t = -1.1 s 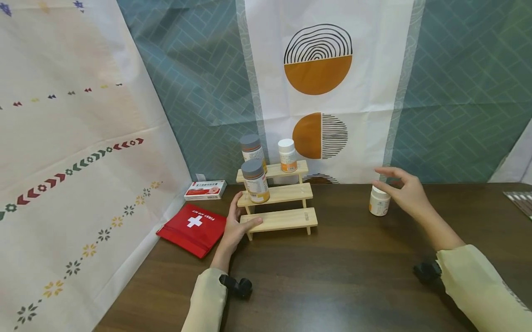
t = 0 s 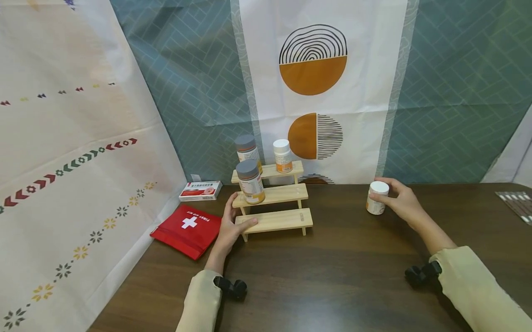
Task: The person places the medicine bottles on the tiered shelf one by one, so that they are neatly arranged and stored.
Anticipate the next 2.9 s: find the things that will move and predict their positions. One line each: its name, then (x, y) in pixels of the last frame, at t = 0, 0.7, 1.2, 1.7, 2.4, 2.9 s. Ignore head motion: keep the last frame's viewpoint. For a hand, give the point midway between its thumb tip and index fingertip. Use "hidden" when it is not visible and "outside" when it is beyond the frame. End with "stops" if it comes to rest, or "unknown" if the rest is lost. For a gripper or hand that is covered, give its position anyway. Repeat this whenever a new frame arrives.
white medicine bottle with pale label: (377, 197) (378, 197) (375, 193) (348, 181) (302, 170) (286, 178)
right hand: (372, 186) (372, 188) (369, 183) (344, 171) (298, 160) (280, 169)

